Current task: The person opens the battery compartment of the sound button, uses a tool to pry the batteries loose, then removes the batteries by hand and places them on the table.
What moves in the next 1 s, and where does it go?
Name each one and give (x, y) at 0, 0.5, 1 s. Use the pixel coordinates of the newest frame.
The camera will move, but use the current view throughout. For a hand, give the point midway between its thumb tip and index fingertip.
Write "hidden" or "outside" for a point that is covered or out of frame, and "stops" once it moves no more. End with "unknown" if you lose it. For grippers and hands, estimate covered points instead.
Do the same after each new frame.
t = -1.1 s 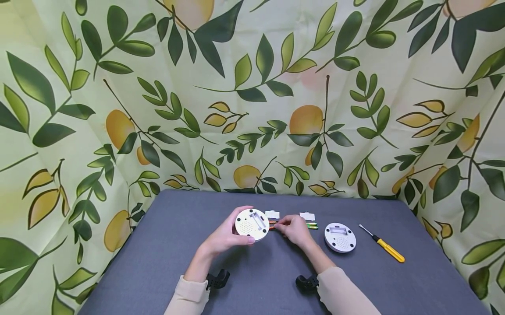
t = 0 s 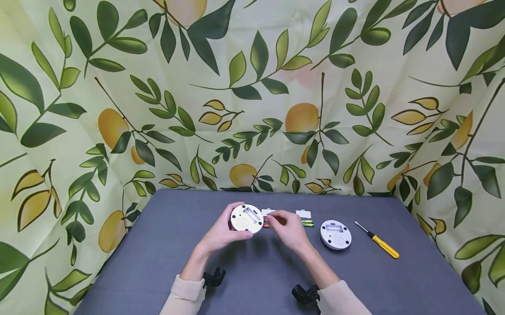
left hand: (250, 220) (240, 212) (234, 218)
right hand: (270, 220) (256, 218) (250, 218)

